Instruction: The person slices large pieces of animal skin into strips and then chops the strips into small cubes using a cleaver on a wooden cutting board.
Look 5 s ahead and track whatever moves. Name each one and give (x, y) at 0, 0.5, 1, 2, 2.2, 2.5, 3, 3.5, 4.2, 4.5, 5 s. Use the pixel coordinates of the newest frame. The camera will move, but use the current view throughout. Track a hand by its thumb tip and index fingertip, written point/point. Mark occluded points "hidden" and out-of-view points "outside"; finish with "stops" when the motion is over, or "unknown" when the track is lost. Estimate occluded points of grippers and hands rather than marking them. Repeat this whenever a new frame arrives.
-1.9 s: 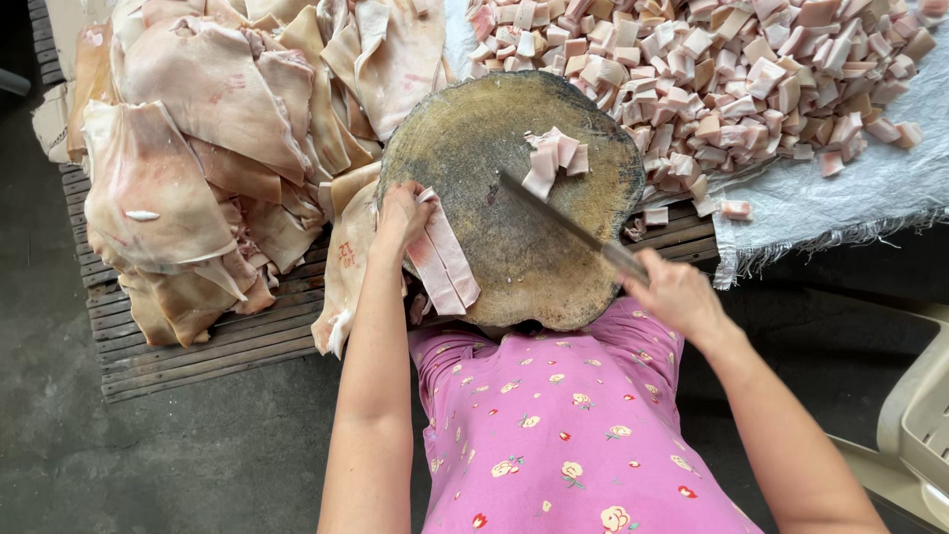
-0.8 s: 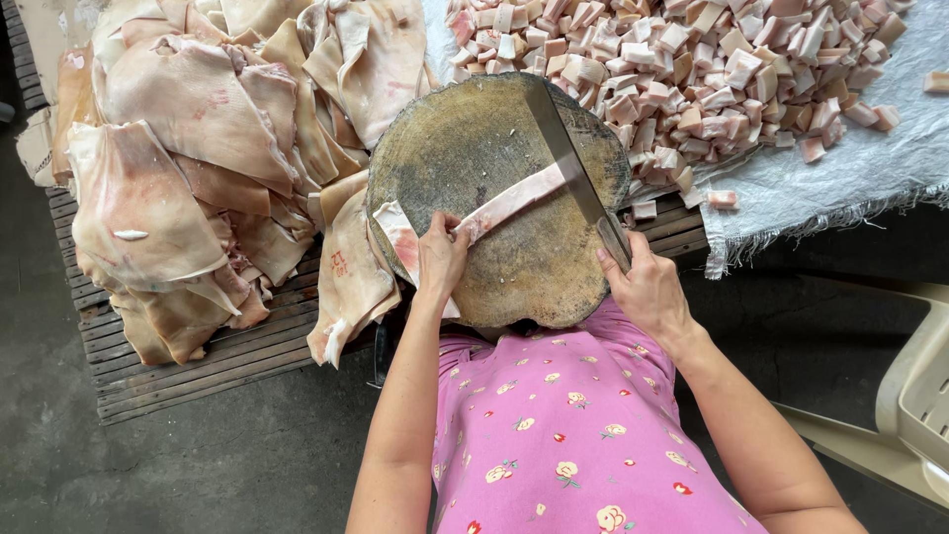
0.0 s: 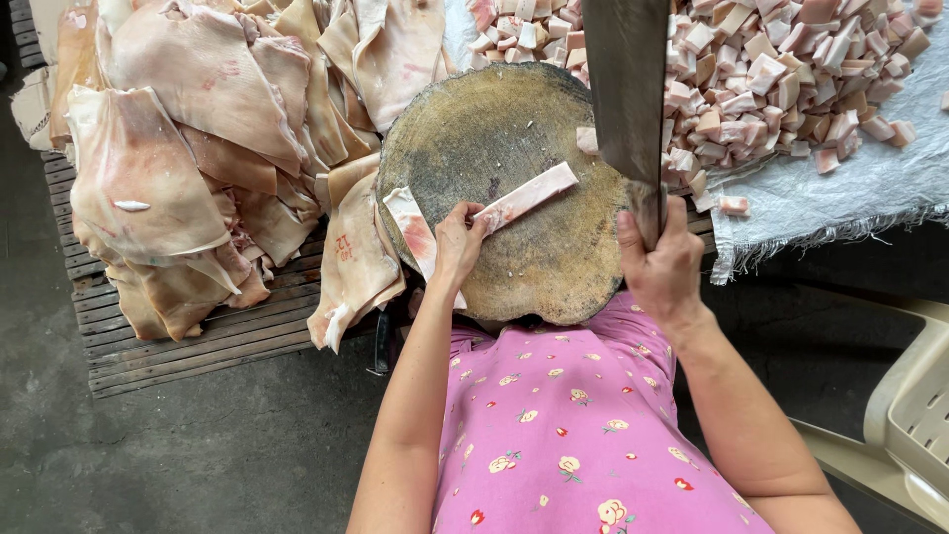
steel cleaver: (630, 104) (603, 124) (575, 164) (543, 169) (552, 190) (568, 122) (541, 161) (560, 210) (612, 121) (611, 168) (590, 134)
skin strip with red stain: (418, 240) (418, 240) (418, 240) (418, 240) (418, 240) (418, 240) (418, 240) (430, 244) (482, 219) (544, 204) (511, 232)
left hand: (484, 215)/(479, 207) (488, 215)/(483, 208) (489, 215)/(484, 209) (508, 204)/(507, 200) (507, 202)/(506, 197) (504, 200)/(503, 193) (514, 207)/(512, 200) (428, 246)/(400, 224) (471, 232)/(456, 221) (514, 219)/(506, 206) (461, 234)/(459, 230)
right hand: (624, 219)/(641, 217) (621, 229)/(638, 227) (600, 244)/(614, 241) (569, 253)/(586, 248) (582, 264)/(597, 257) (589, 253)/(606, 246) (573, 241)/(585, 240) (610, 257)/(627, 247) (626, 193)/(647, 185) (616, 249)/(631, 241) (613, 238)/(634, 221)

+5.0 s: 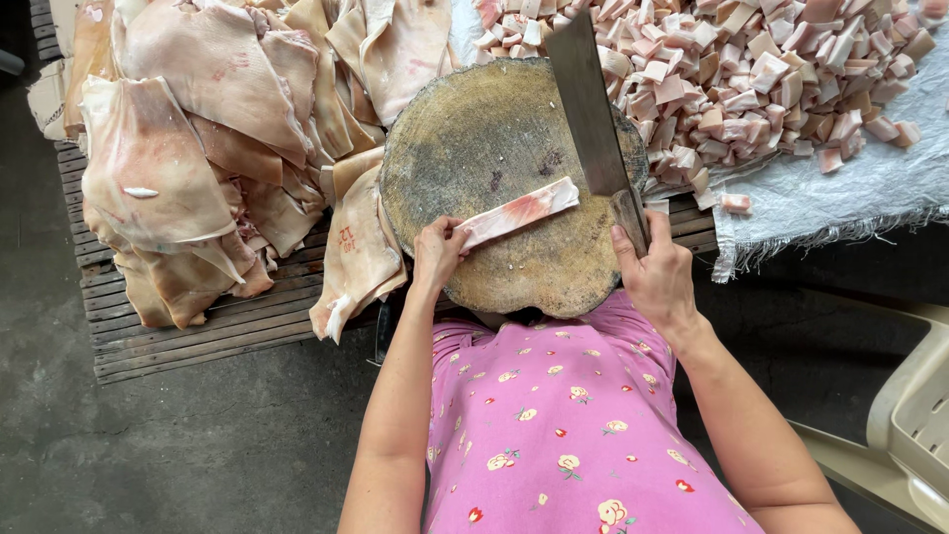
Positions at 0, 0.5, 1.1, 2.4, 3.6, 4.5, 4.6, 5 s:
steel cleaver: (595, 126) (571, 164) (566, 169) (564, 159) (523, 185) (648, 107) (653, 80) (619, 117)
left hand: (466, 227)/(464, 223) (466, 233)/(461, 229) (480, 229)/(477, 226) (499, 216)/(495, 214) (502, 212)/(502, 207) (461, 220)/(452, 208) stops
right hand: (617, 229)/(637, 213) (598, 240)/(612, 235) (595, 244)/(609, 238) (592, 245)/(607, 241) (563, 259)/(576, 252) (671, 171)/(696, 172) (669, 164)/(696, 167) (651, 183)/(677, 185)

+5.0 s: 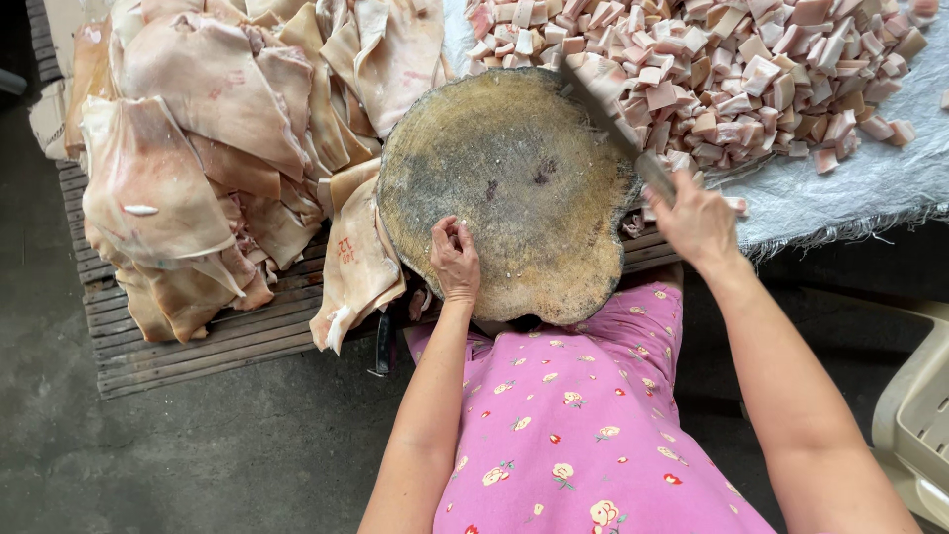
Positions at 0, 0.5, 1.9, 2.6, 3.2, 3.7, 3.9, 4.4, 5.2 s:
steel cleaver: (612, 131) (576, 178) (609, 181) (585, 171) (462, 222) (485, 213) (488, 214) (490, 211) (502, 257)
wide pale piece of skin: (354, 264) (354, 264) (525, 198) (512, 198) (526, 196) stops
small pink skin offcut: hidden hidden hidden hidden hidden (448, 229) (446, 225) (440, 225) (471, 249)
left hand: (461, 229)/(452, 222) (445, 228)/(442, 222) (459, 198)/(475, 201) (453, 231)/(445, 223) (426, 241)/(424, 240) (446, 237)/(439, 225) (433, 232)/(436, 230) (447, 237)/(454, 227) (457, 252)/(462, 237)
right hand: (645, 194)/(671, 195) (601, 252)/(623, 241) (620, 258)/(643, 245) (603, 264)/(618, 250) (511, 271)/(526, 256) (530, 276)/(549, 262) (529, 274)/(549, 262) (536, 273)/(551, 258) (550, 313)/(563, 298)

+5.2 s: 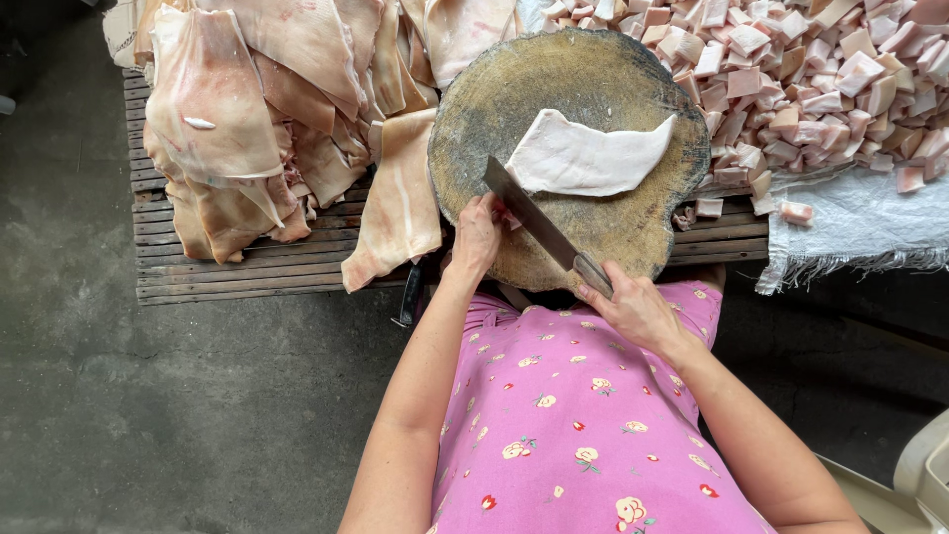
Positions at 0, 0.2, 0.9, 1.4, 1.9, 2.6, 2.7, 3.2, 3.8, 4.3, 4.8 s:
steel cleaver: (541, 225) (530, 223) (483, 145) (588, 169) (587, 174) (528, 199) (523, 198) (494, 197) (634, 149) (667, 161) (659, 166)
small pink skin offcut: (506, 217) (502, 218) (509, 207) (508, 185) (505, 197) (495, 208) (492, 210) (507, 204) (521, 204) (531, 191) (638, 83)
left hand: (493, 216)/(500, 202) (492, 219)/(497, 211) (437, 245)/(439, 242) (460, 181)/(472, 162) (492, 209)/(487, 192) (481, 210)/(481, 204) (473, 205)/(473, 199) (487, 214)/(480, 211) (527, 217)/(503, 198) (527, 178)/(553, 171) (638, 59)/(650, 65)
right hand: (583, 288)/(599, 276) (565, 290)/(582, 279) (510, 216)/(525, 212) (610, 248)/(631, 235) (610, 253)/(630, 243) (564, 268)/(581, 247) (559, 266)/(575, 246) (533, 259)/(549, 243) (641, 244)/(659, 244) (659, 249)/(680, 249) (654, 253)/(677, 248)

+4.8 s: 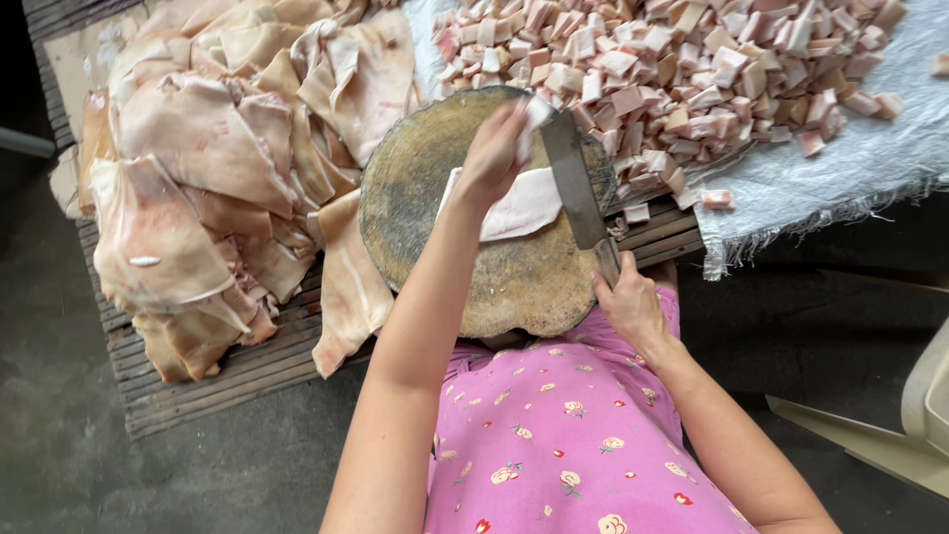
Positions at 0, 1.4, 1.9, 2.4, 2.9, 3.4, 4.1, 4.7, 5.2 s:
steel cleaver: (578, 190) (520, 191) (579, 106) (525, 180) (496, 166) (525, 203) (517, 191) (508, 218) (469, 181)
wide pale piece of skin: (516, 203) (482, 226) (493, 226) (464, 233) (489, 221) (478, 233) (490, 217) (479, 238) (472, 235)
left hand: (525, 103)/(541, 103) (450, 239)/(433, 237) (455, 240)/(444, 244) (432, 242)/(428, 244) (454, 234)/(449, 240) (447, 237)/(442, 238) (464, 226)/(458, 235) (454, 237)/(448, 236) (452, 244)/(448, 237)
right hand: (594, 273)/(616, 262) (552, 268)/(571, 260) (561, 244)/(583, 221) (556, 252)/(575, 244) (535, 258)/(554, 238) (565, 276)/(585, 263) (554, 265)/(572, 246) (547, 290)/(568, 278) (506, 242)/(525, 228)

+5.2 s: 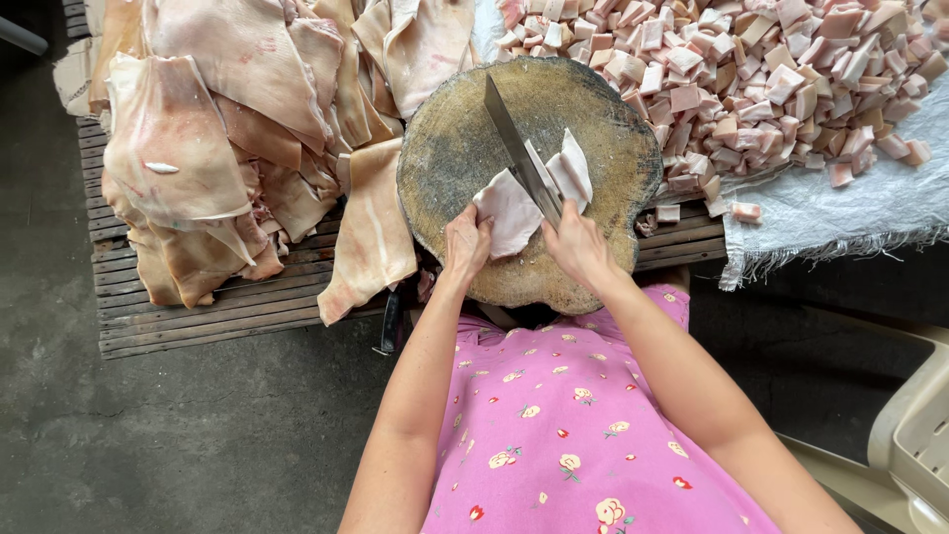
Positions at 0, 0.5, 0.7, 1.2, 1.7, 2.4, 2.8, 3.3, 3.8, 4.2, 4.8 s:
steel cleaver: (522, 156) (556, 165) (594, 110) (528, 191) (554, 192) (514, 211) (483, 158) (574, 140) (553, 198) (643, 178) (602, 151)
short pinkish skin strip: hidden hidden hidden hidden hidden (507, 224) (505, 233) (476, 224) (483, 171) (588, 163) (572, 171)
short white skin strip: hidden hidden hidden hidden hidden (531, 213) (502, 169) (502, 174) (473, 167) (464, 182) (464, 182)
short white skin strip: hidden hidden hidden (511, 149) (511, 149) (511, 149) (511, 149) (511, 149) (499, 168) (488, 184) (488, 184)
short white skin strip: hidden (567, 211) (567, 211) (567, 211) (567, 211) (567, 211) (567, 211) (567, 211) (505, 239) (493, 233) (493, 233)
left hand: (487, 217)/(483, 210) (503, 207)/(493, 204) (495, 209)/(476, 193) (499, 193)/(503, 189) (487, 193)/(490, 174) (460, 189)/(456, 182) (502, 222)/(495, 201) (467, 223)/(467, 212) (469, 175)/(470, 162) (562, 179)/(558, 169) (555, 181)/(553, 172)
right hand: (546, 222)/(566, 212) (584, 250)/(601, 244) (596, 247)/(617, 228) (558, 261)/(578, 246) (576, 266)/(588, 264) (543, 276)/(561, 260) (515, 230)/(535, 220) (602, 223)/(621, 211) (580, 276)/(594, 265) (646, 257)/(662, 253) (622, 233)/(636, 234)

